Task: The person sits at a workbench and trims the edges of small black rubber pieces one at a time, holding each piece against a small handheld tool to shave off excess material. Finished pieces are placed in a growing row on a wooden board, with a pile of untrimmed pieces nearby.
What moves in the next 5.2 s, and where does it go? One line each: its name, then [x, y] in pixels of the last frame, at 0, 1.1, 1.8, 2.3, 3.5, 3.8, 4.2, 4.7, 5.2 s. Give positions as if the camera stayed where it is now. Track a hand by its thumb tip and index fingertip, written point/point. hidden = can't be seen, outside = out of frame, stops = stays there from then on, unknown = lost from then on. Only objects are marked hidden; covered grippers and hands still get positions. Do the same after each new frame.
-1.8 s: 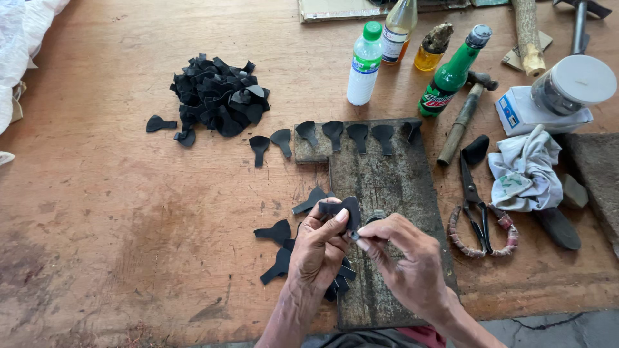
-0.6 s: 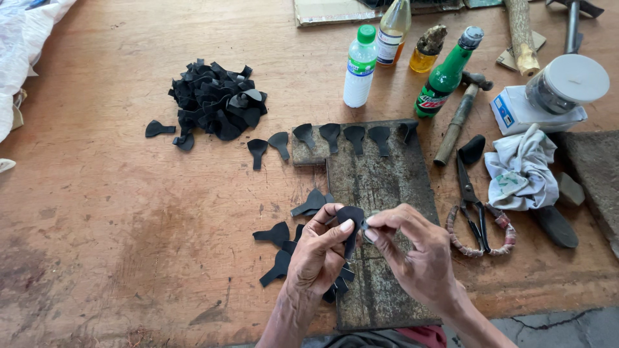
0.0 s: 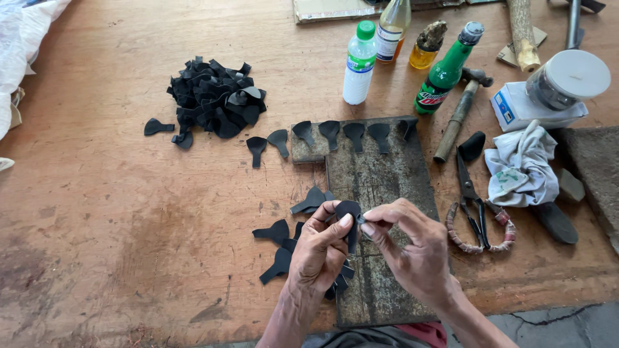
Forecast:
small dark handheld edging tool: [361, 220] [362, 237] [357, 243] [369, 244] [366, 234] [381, 228] [376, 223] [338, 218] [337, 204]
black fan-shaped rubber piece: [349, 217] [343, 209] [342, 206] [311, 199] [234, 153] stops
black fan-shaped rubber piece: hidden hidden hidden hidden hidden [306, 199] [291, 204] [291, 196] [288, 209]
left hand: [345, 218]/[340, 205] [339, 212]/[331, 202] [339, 210]/[329, 199] [314, 211]/[305, 193] [315, 208]/[327, 187] [311, 207]/[309, 192] [300, 207]/[300, 195] [290, 199]/[292, 183] [288, 214]/[286, 195]
right hand: [366, 230]/[369, 221] [367, 243]/[366, 236] [363, 247]/[361, 239] [376, 253]/[373, 240] [374, 243]/[372, 226] [386, 239]/[382, 224] [384, 232]/[379, 217] [349, 229]/[345, 216] [344, 212]/[340, 199]

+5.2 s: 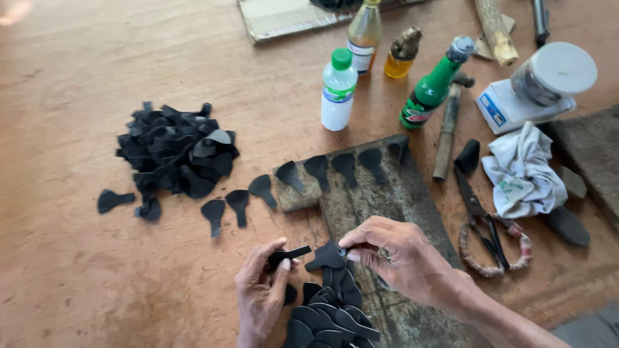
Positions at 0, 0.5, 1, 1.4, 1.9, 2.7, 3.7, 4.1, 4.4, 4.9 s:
small dark handheld edging tool: [342, 252] [376, 266] [385, 249] [362, 230] [361, 234] [363, 247] [364, 249] [367, 256] [370, 253] [362, 248]
black fan-shaped rubber piece: [285, 256] [290, 249] [340, 256] [353, 256] [357, 262] [350, 256] [353, 249] [349, 258] [354, 261] [348, 253]
left hand: [287, 262]/[280, 241] [285, 260]/[279, 252] [337, 274]/[333, 252] [346, 269]/[343, 245] [349, 269]/[345, 244] [344, 262]/[341, 239] [345, 256]/[340, 234] [350, 260]/[337, 224] [350, 260]/[343, 232] [341, 251]/[336, 231]
right hand: [352, 260]/[345, 246] [383, 275]/[377, 262] [395, 261]/[391, 246] [371, 244]/[370, 231] [373, 246]/[371, 236] [369, 254]/[371, 239] [376, 260]/[378, 248] [377, 265]/[380, 248] [378, 260]/[380, 244] [375, 258]/[379, 242]

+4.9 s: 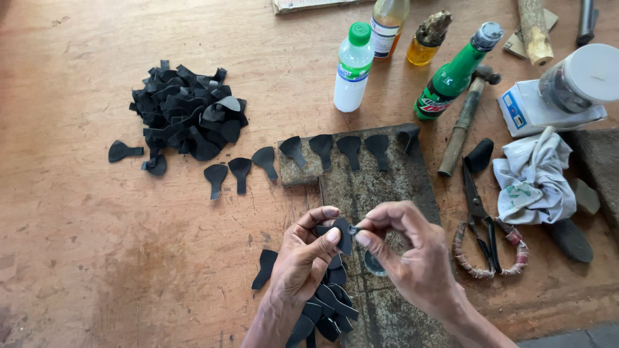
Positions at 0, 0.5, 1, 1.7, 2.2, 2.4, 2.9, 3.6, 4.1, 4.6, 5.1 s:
small dark handheld edging tool: [353, 230] [345, 249] [354, 238] [367, 243] [357, 242] [354, 231] [352, 240] [353, 236] [357, 239] [346, 271] [404, 258]
black fan-shaped rubber piece: [340, 234] [336, 226] [339, 234] [340, 240] [343, 239] [344, 237] [341, 232] [343, 230] [339, 228] [335, 220] [394, 211]
left hand: [333, 231]/[332, 212] [330, 226]/[327, 211] [337, 234]/[337, 223] [337, 242]/[338, 230] [336, 237]/[338, 229] [337, 236]/[338, 227] [334, 231]/[337, 218] [337, 230]/[340, 218] [335, 228]/[331, 216] [331, 221]/[327, 211] [384, 211]/[381, 201]
right hand: [365, 241]/[371, 227] [355, 251]/[360, 241] [365, 244]/[370, 231] [373, 253]/[377, 237] [364, 246]/[370, 234] [361, 241]/[368, 229] [357, 248]/[363, 236] [359, 244]/[365, 231] [366, 251]/[373, 239] [358, 271]/[362, 263] [413, 265]/[418, 256]

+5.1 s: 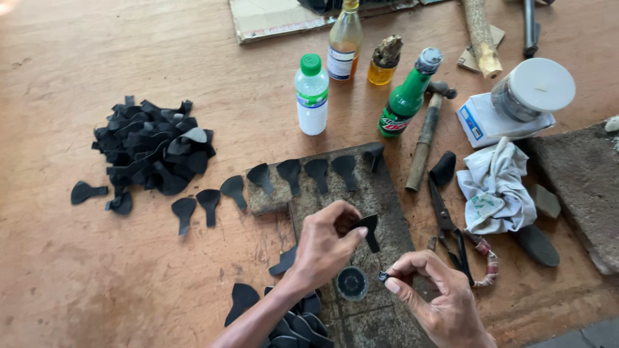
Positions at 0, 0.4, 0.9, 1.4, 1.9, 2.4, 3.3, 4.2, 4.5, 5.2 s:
small dark handheld edging tool: [383, 276] [399, 267] [376, 277] [370, 275] [363, 274] [356, 273] [338, 258] [337, 273] [336, 266] [335, 276]
black fan-shaped rubber piece: [368, 229] [384, 193] stops
black fan-shaped rubber piece: hidden hidden hidden [294, 260] [288, 255] [314, 262] [331, 269] [329, 268] [329, 267] [321, 257]
left hand: [360, 230]/[356, 220] [379, 197]/[375, 186] [349, 210]/[351, 203] [292, 270]/[293, 248] [284, 264]/[280, 247] [306, 271]/[299, 248] [320, 271]/[325, 256] [318, 269]/[321, 254] [318, 266]/[319, 252] [314, 263]/[311, 241]
right hand: [392, 283]/[396, 273] [403, 277]/[400, 258] [387, 284]/[379, 267] [370, 278]/[356, 273] [372, 277]/[357, 273] [363, 283]/[358, 270] [346, 262]/[344, 254] [344, 282]/[343, 273] [347, 277]/[345, 268] [341, 286]/[341, 275]

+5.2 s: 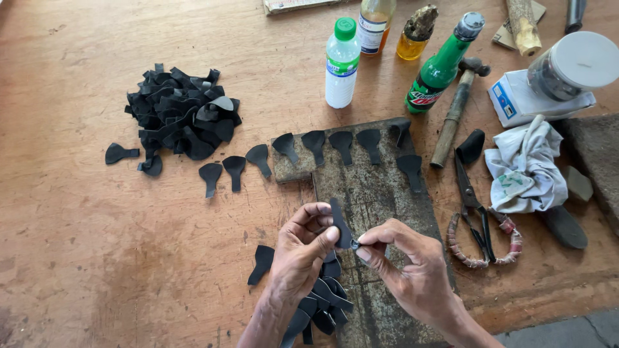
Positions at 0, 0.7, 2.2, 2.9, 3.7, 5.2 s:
small dark handheld edging tool: [355, 245] [355, 229] [359, 233] [353, 232] [358, 227] [384, 265]
black fan-shaped rubber piece: [340, 227] [343, 236] [345, 234] [344, 229] [344, 223] [351, 211]
left hand: [334, 232]/[331, 212] [338, 239]/[339, 226] [341, 236]/[339, 221] [339, 230]/[338, 219] [339, 225]/[339, 214] [350, 215]/[343, 202]
right hand: [361, 254]/[362, 244] [363, 242]/[364, 230] [367, 244]/[368, 231] [358, 243]/[362, 233] [364, 234]/[367, 228] [388, 272]/[390, 262]

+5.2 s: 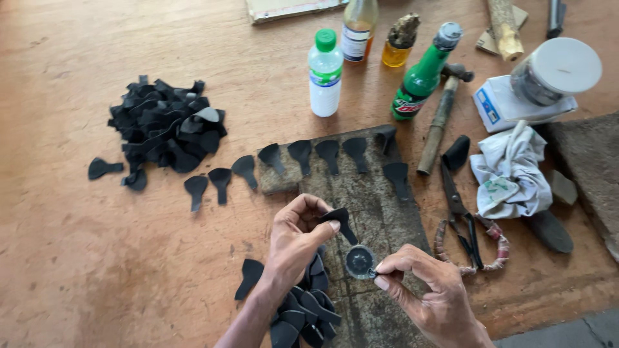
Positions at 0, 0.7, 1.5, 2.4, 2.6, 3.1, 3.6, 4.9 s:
small dark handheld edging tool: [373, 275] [389, 260] hidden [370, 249] [377, 242] [356, 232] [349, 245] [355, 264]
black fan-shaped rubber piece: [339, 220] [372, 191] stops
black fan-shaped rubber piece: hidden hidden [289, 250] [326, 260] [337, 259] [347, 260] [344, 257] [338, 250]
left hand: [339, 224]/[332, 211] [367, 189]/[362, 168] [298, 253]/[293, 237] [323, 264]/[321, 250] [328, 263]/[330, 246] [336, 262]/[340, 242] [335, 260]/[338, 240] [329, 253]/[329, 232]
right hand: [377, 282]/[379, 272] [394, 268]/[397, 257] [377, 267]/[362, 257] [378, 260]/[373, 245] [383, 254]/[379, 236] [365, 244]/[365, 232] [358, 254]/[358, 245] [361, 274]/[360, 265]

